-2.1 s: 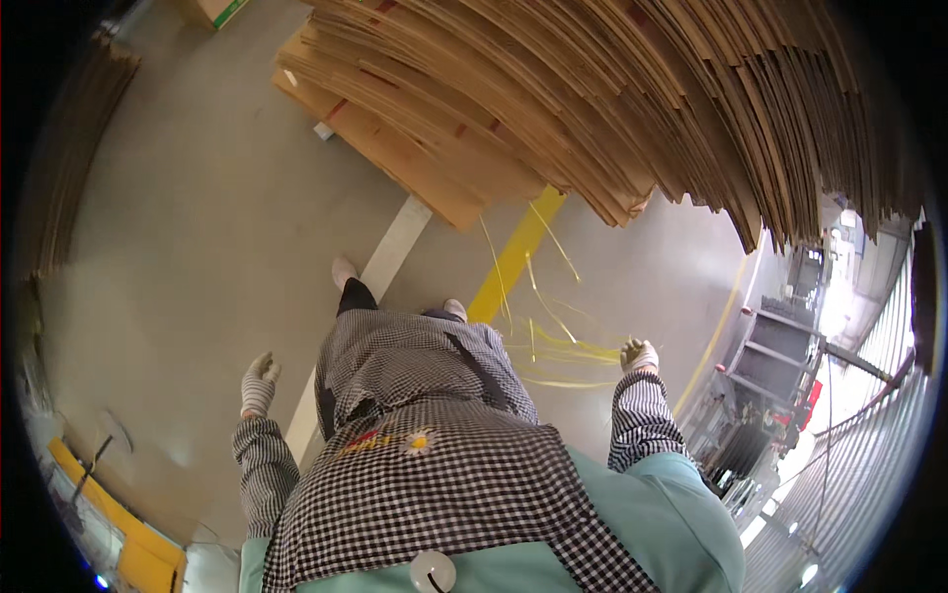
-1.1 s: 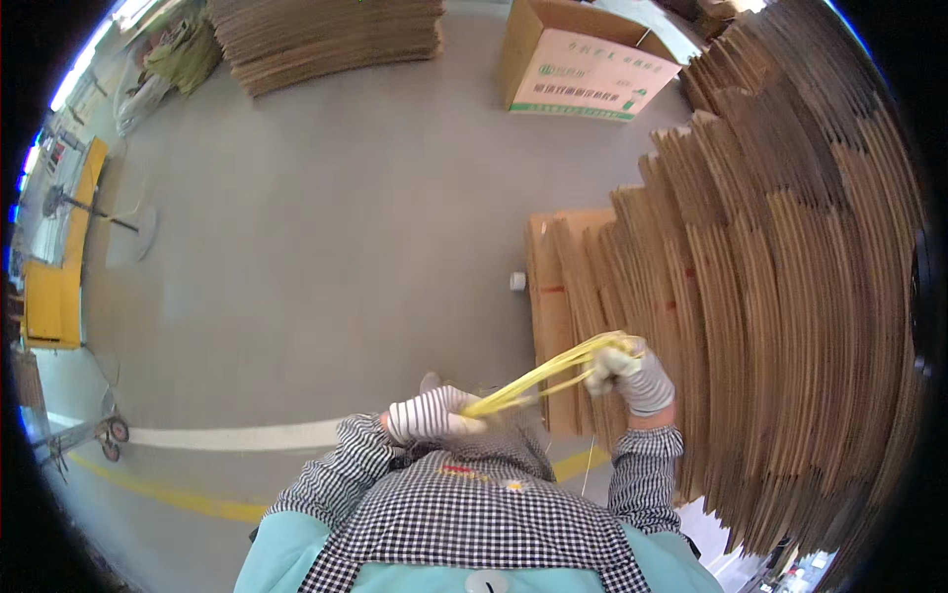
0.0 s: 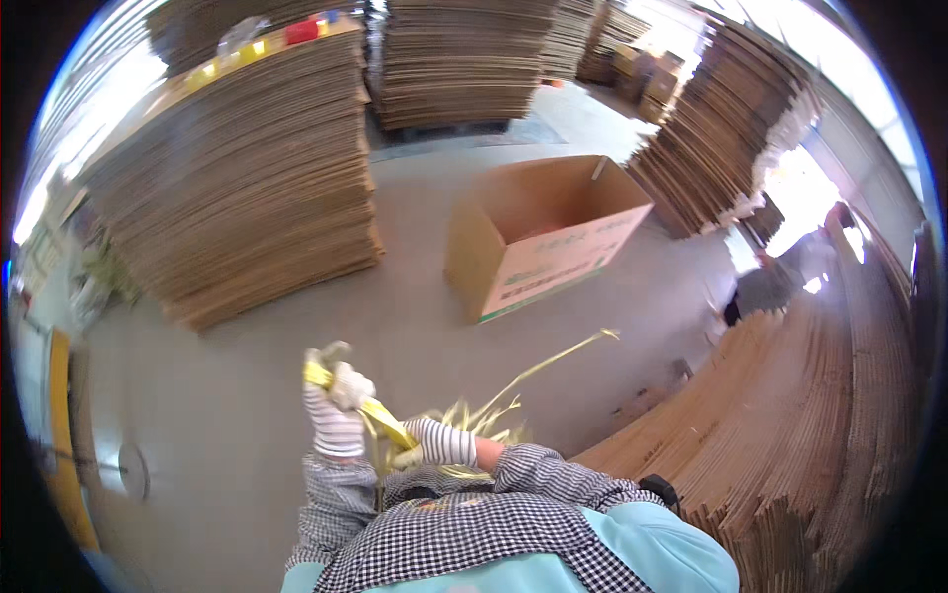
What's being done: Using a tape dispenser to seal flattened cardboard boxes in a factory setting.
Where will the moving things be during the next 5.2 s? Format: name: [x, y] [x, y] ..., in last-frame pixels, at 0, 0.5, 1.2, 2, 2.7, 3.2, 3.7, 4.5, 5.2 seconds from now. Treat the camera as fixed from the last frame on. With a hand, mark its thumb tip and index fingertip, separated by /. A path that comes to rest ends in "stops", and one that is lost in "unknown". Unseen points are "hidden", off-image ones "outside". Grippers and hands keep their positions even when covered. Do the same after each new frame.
bundle of yellow plastic straps: [397, 430] [550, 149] [537, 211] hidden hidden hidden hidden [544, 251] hidden
red tape dispenser with yellow roll: [305, 31] [305, 31] [305, 31] [309, 37] [421, 101] [554, 305] [553, 334] [557, 373] [488, 518]
open cardboard box with green print: [542, 237] [542, 237] [542, 237] [542, 237] [542, 237] [542, 237] [563, 211] [590, 233] [621, 141]
left hand: [314, 350]/[346, 346] [405, 235]/[403, 218] [358, 180]/[356, 180] [317, 42]/[320, 27] [400, 93]/[417, 85] [500, 248]/[525, 273] [527, 216]/[537, 214] [529, 267]/[526, 268] unknown
right hand: [398, 456]/[382, 424] [588, 152]/[582, 155] [529, 240]/[530, 234] [475, 174]/[485, 169] [393, 142]/[437, 117] [526, 309]/[555, 315] [556, 336]/[557, 342] [561, 375]/[559, 379] [487, 504]/[500, 498]

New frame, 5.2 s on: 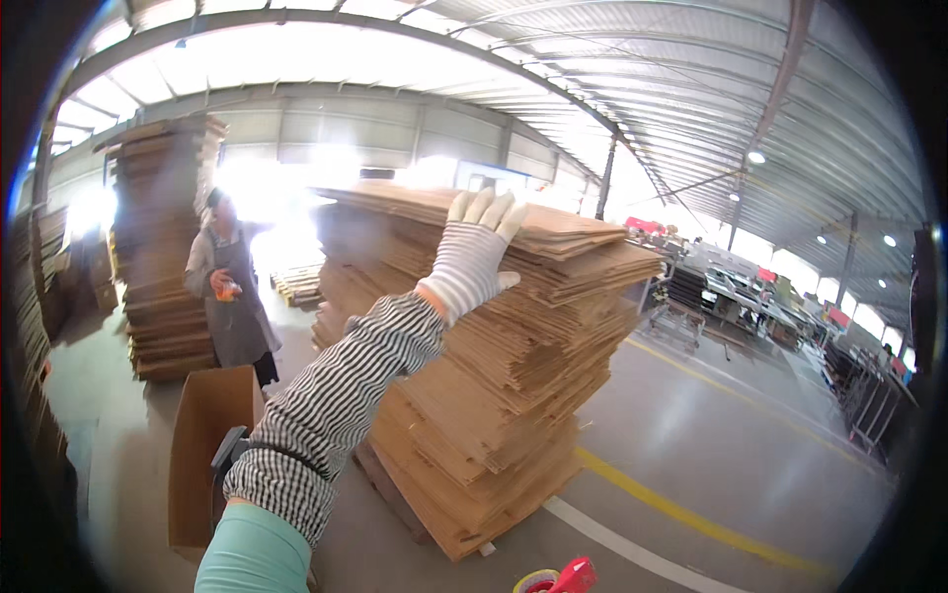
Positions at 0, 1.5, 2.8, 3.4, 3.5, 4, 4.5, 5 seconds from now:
red tape dispenser with yellow roll: [561, 580] hidden [307, 592] outside outside outside [355, 569] [433, 585]
flattened MEIDA JIA cardboard box: [467, 205] [198, 416] [229, 495] stops
flattened MEIDA JIA cardboard box: hidden [267, 538] [270, 588] stops
left hand: [508, 275]/[516, 206] [109, 552]/[105, 541] [259, 587]/[288, 589] outside outside outside outside outside
right hand: [552, 584]/[537, 579] [303, 458]/[295, 453] outside outside outside outside [350, 586]/[353, 577] outside/[442, 577]

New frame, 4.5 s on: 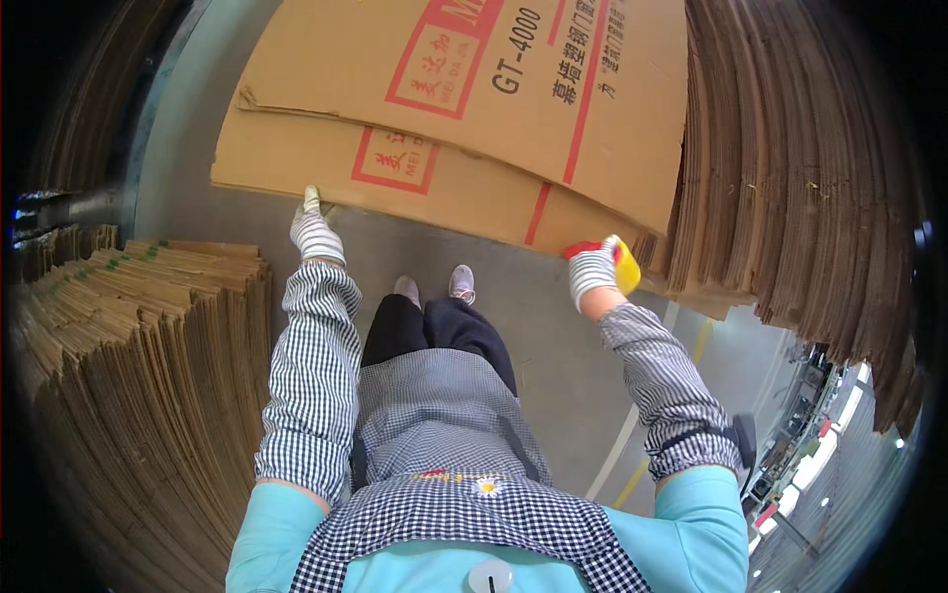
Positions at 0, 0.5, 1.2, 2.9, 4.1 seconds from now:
red tape dispenser with yellow roll: [604, 262] [645, 349] [663, 350] [541, 251] [710, 209]
left hand: [304, 186]/[311, 191] [386, 195]/[347, 189] [612, 301]/[607, 288] [330, 197]/[278, 193] [397, 173]/[384, 183]
right hand: [578, 274]/[589, 264] [631, 355]/[657, 348] [662, 355]/[664, 349] [539, 265]/[569, 239] [693, 229]/[713, 213]

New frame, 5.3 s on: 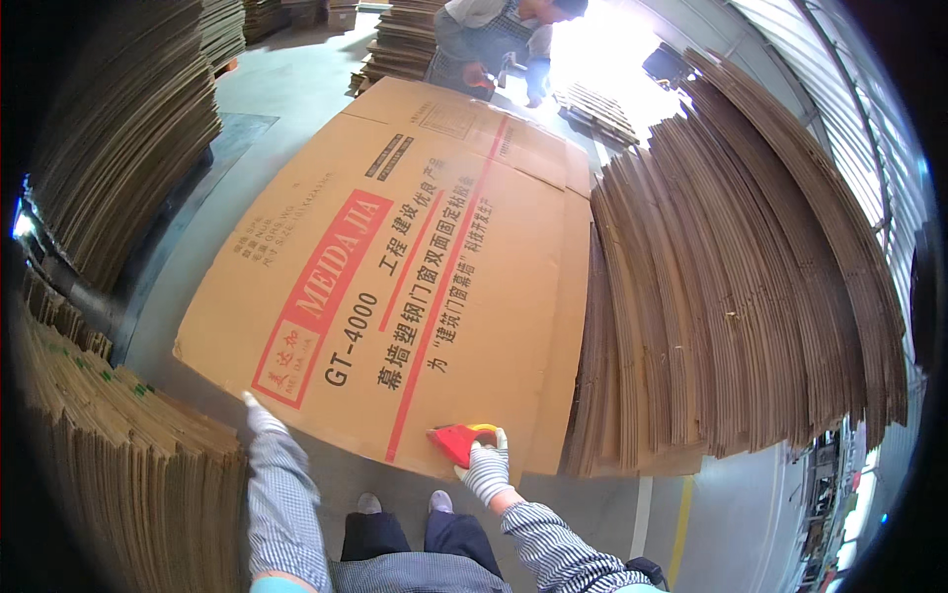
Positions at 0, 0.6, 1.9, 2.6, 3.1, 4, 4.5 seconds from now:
red tape dispenser with yellow roll: [465, 443] [515, 490] [561, 523] [582, 530] [574, 520] [665, 506] [636, 500]
flattened MEIDA JIA cardboard box: [400, 267] [414, 249] [458, 278] [423, 254] [396, 260] [459, 257] [393, 407]
left hand: [237, 396]/[257, 391] [312, 413]/[331, 413] [328, 416]/[340, 441] [328, 421]/[339, 423] [320, 430]/[332, 429] [359, 393]/[362, 406] [385, 530]/[380, 512]
right hand: [452, 467]/[469, 443] [496, 517]/[514, 490] [537, 542]/[557, 523] [560, 546]/[581, 526] [557, 544]/[578, 522] [600, 516]/[627, 482] [605, 535]/[658, 500]

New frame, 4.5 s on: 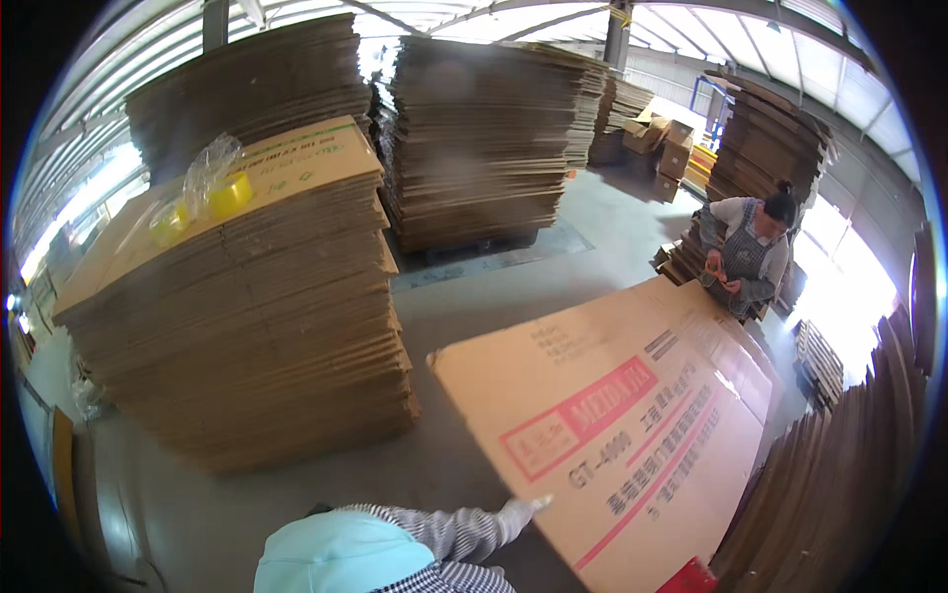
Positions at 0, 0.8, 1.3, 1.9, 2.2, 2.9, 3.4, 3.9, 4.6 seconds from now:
red tape dispenser with yellow roll: [690, 578] outside outside outside outside outside outside hidden hidden
flattened MEIDA JIA cardboard box: [637, 423] [583, 471] [577, 467] [581, 460] [596, 447] [576, 430] [514, 411] [402, 528] outside
left hand: [551, 494]/[547, 492] [432, 530]/[440, 539] [428, 528]/[436, 538] [430, 528]/[438, 538] [435, 524]/[443, 529] [440, 536]/[444, 524] outside/[189, 582] outside outside
right hand: outside/[700, 591] outside outside outside outside outside outside unknown

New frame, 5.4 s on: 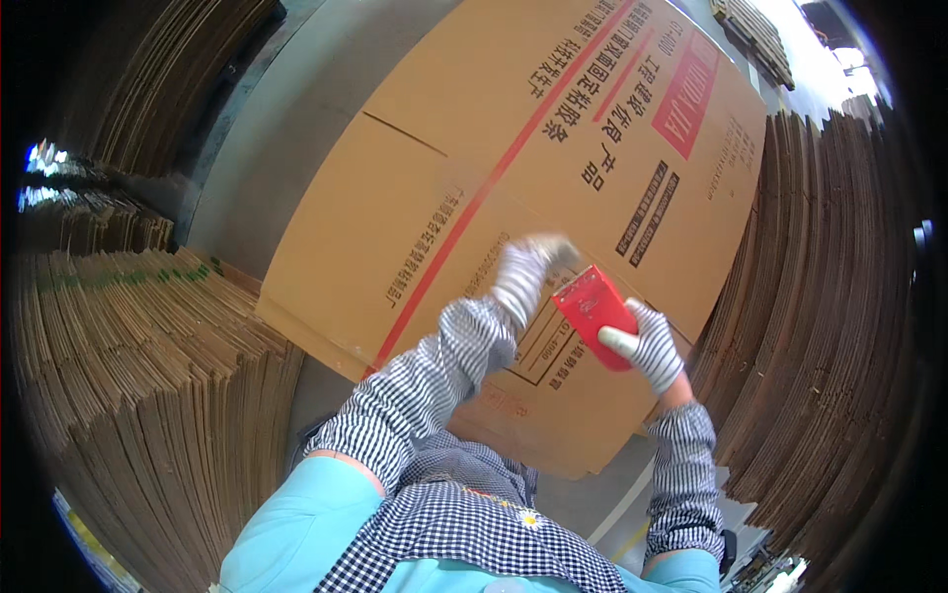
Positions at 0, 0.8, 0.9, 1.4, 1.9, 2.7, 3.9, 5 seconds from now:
red tape dispenser with yellow roll: [598, 316] [676, 330] [674, 325] [637, 370] [589, 368] [548, 279] [667, 328] [622, 464]
flattened MEIDA JIA cardboard box: [555, 170] [555, 170] [555, 170] [555, 170] [555, 170] [555, 170] [555, 170] [544, 208]
left hand: [572, 256]/[574, 264] [485, 163]/[494, 166] [482, 162]/[492, 164] [517, 274]/[537, 296] [567, 317]/[588, 322] [508, 211]/[509, 217] [397, 154]/[413, 154] [389, 376]/[393, 383]
right hand: [602, 335]/[610, 316] [674, 326]/[690, 325] [670, 321]/[687, 320] [644, 377]/[639, 367] [594, 385]/[597, 363] [552, 289]/[571, 281] [641, 344]/[655, 336] [614, 458]/[621, 455]

